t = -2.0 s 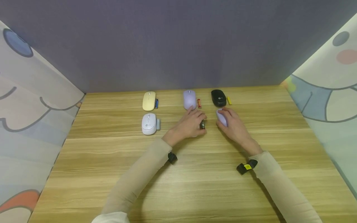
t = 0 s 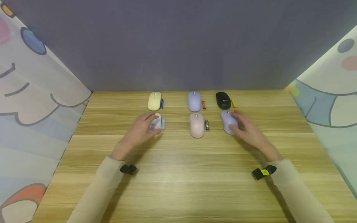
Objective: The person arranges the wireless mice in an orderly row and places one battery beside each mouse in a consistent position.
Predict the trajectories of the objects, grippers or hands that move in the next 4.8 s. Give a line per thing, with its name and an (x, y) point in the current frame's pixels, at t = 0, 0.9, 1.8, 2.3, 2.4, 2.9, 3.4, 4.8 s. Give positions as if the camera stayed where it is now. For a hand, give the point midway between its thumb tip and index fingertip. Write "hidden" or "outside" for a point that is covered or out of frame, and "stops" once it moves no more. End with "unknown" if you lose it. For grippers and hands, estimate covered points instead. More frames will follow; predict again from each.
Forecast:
slim dark battery: hidden (256, 147) (250, 134) (244, 124) (243, 124) (240, 124) stops
right hand: (233, 121) (256, 141) (252, 138) (246, 124) (246, 124) (244, 122) stops

